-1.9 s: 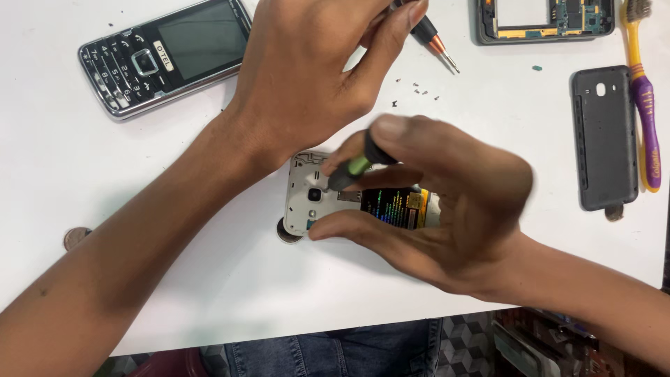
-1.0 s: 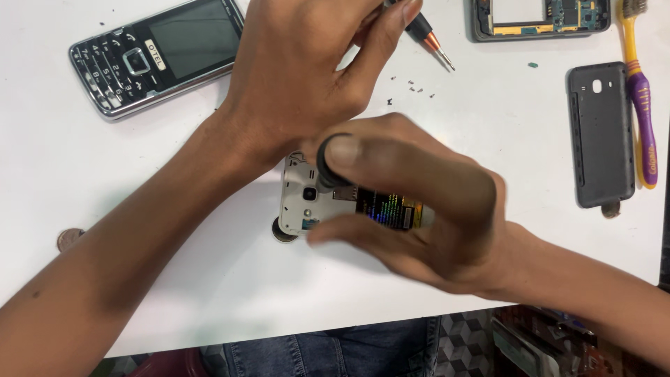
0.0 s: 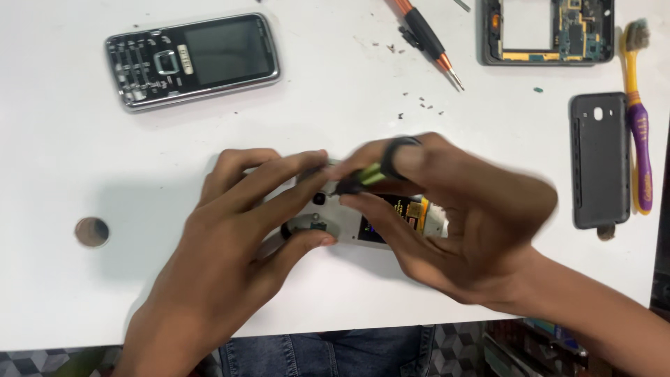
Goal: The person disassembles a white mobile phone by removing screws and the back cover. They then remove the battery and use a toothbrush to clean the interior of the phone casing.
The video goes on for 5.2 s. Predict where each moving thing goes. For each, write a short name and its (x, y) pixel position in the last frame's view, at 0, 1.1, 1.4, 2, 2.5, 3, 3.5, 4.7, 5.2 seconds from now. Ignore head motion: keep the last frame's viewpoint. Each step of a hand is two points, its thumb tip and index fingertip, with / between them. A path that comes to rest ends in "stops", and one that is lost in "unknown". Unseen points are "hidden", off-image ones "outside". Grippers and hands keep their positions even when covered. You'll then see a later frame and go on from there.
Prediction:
green and black screwdriver: (371, 174) (372, 147) (372, 159) (375, 161) (396, 142) (468, 107) hidden hidden hidden
left hand: (332, 246)/(332, 172) (330, 248)/(325, 180) (328, 246)/(325, 175) (333, 243)/(336, 170) (323, 242)/(319, 177) (307, 221)/(310, 202) (411, 119)/(411, 111) (365, 274)/(413, 241) (333, 316)/(366, 280)
right hand: (354, 206)/(392, 141) (356, 199)/(410, 107) (366, 186)/(420, 115) (369, 196)/(429, 135) (370, 174)/(449, 73) (425, 140)/(513, 40) (558, 60)/outside (549, 87)/outside (546, 92)/(669, 13)

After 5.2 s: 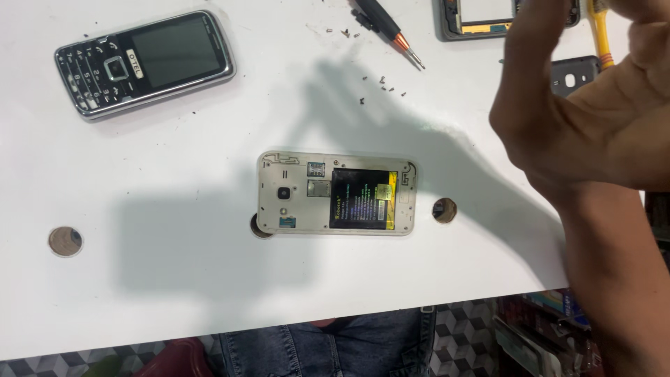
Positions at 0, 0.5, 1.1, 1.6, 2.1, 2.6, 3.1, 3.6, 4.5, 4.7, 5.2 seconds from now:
green and black screwdriver: hidden hidden hidden hidden (324, 113) (301, 110) (338, 82) (519, 213) (508, 220) (505, 209) (499, 202)
left hand: (315, 305)/(342, 267) (319, 318)/(333, 277) (317, 276)/(306, 225) (335, 246)/(254, 154) (330, 239)/(294, 164) (329, 235)/(302, 167) (327, 238)/(304, 168) (326, 240)/(307, 175) (331, 238)/(328, 185) stops

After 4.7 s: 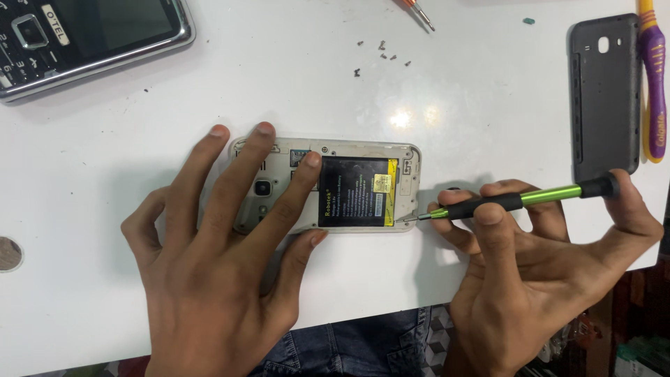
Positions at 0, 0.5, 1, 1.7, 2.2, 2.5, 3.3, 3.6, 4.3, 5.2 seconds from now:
white smartphone body: (326, 185) (321, 185) (325, 186) (326, 185) (323, 185) (323, 185) (339, 191) stops
green and black screwdriver: (516, 200) (508, 190) (516, 191) (510, 205) (511, 213) (515, 205) (583, 243) (573, 277) (566, 288) (569, 274)
black phone battery: (357, 192) (357, 192) (357, 192) (357, 192) (357, 192) (354, 192) (374, 140) (453, 80) hidden (524, 86)
left hand: (315, 234)/(311, 176) (315, 236)/(306, 173) (386, 247)/(390, 142) (376, 244)/(392, 173) (358, 229)/(393, 172) (344, 233)/(396, 188) (372, 185)/(411, 79) (428, 122)/(456, 56) (550, 83)/(578, 72) (437, 117)/(433, 83)
right hand: (482, 200)/(609, 184) (486, 194)/(594, 161) (500, 192)/(606, 160) (479, 213)/(601, 189) (472, 205)/(618, 188) (473, 213)/(605, 196) (597, 240)/(668, 242) (607, 273)/(657, 275) (580, 285)/(627, 288) (584, 278)/(595, 259)

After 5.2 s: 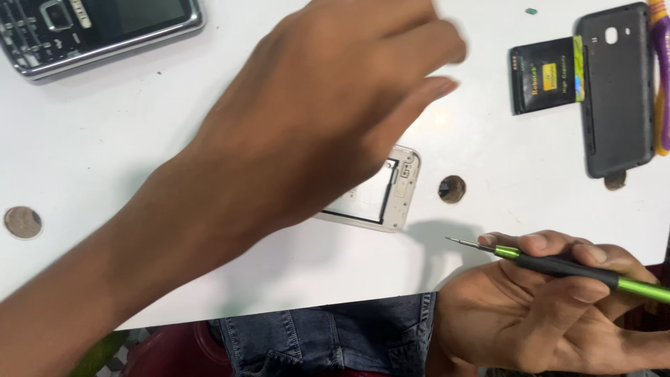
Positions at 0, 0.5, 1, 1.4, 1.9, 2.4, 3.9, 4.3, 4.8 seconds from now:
white smartphone body: (331, 180) (323, 182) (323, 188) (333, 187) (340, 184) (342, 182) (330, 207) (326, 212) (331, 223)
green and black screwdriver: (579, 272) (565, 241) (548, 221) (565, 241) (533, 207) (392, 258) (458, 193) (442, 192) (533, 194)
left hand: (447, 99)/(445, 63) (303, 238)/(313, 126) (309, 264)/(304, 143) (296, 253)/(288, 158) (293, 248)/(288, 150) (295, 254)/(303, 165) (257, 231)/(257, 166) (289, 282)/(262, 135) (295, 282)/(262, 173)
right hand: (594, 277)/(607, 258) (575, 249)/(667, 258) (588, 236)/(603, 220) (602, 237)/(580, 229) (492, 221)/(623, 182) (407, 250)/(374, 217) (405, 190)/(386, 171) (396, 192)/(382, 179) (526, 167)/(502, 162)

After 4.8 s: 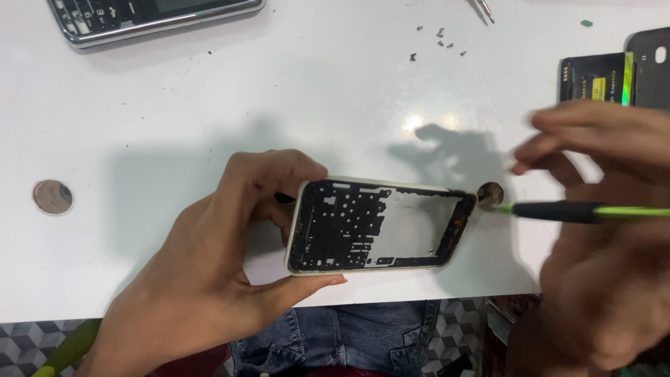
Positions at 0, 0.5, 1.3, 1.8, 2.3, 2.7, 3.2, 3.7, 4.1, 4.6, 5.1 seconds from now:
white smartphone body: (380, 226) (382, 219) (385, 219) (390, 222) (392, 227) (387, 220) (387, 221) (386, 218) (386, 217) (385, 216) (339, 184)
green and black screwdriver: (586, 212) (584, 213) (590, 228) (596, 239) (594, 229) (584, 231) (595, 237) (588, 204) (585, 195) (588, 190) (620, 275)
left hand: (338, 283)/(310, 169) (349, 276)/(341, 158) (347, 279)/(347, 148) (346, 291)/(341, 167) (350, 321)/(347, 166) (350, 273)/(323, 168) (353, 278)/(324, 172) (352, 278)/(331, 170) (351, 282)/(335, 177) (352, 277)/(335, 173) (300, 216)/(280, 205)
right hand: (583, 184)/(554, 176) (592, 229)/(605, 207) (576, 229)/(566, 228) (580, 228)/(582, 224) (571, 219)/(597, 212) (573, 237)/(666, 222) (567, 221)/(589, 220) (569, 199)/(580, 200) (575, 197)/(609, 188) (571, 182)/(563, 184) (635, 285)/(633, 262)

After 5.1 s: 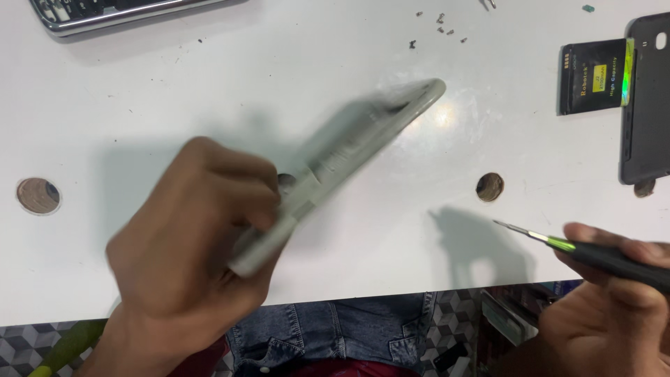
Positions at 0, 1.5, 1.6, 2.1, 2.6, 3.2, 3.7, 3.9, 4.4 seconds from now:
white smartphone body: (337, 176) (379, 204) (382, 205) (380, 209) stops
green and black screwdriver: (612, 261) (519, 236) (513, 234) (491, 206) (485, 193) (488, 184) (481, 182) (478, 181) (483, 176)
left hand: (298, 209)/(278, 199) (348, 277)/(338, 175) (350, 276)/(345, 174) (346, 276)/(353, 181) (346, 275)/(355, 186) (349, 278)/(345, 169) unknown
right hand: (627, 271)/(624, 248) (492, 241)/(642, 228) (479, 230)/(630, 211) (474, 204)/(572, 161) (474, 191)/(569, 137) (471, 184)/(575, 150) (471, 179)/(551, 136) (470, 182)/(548, 139) (484, 185)/(554, 142)

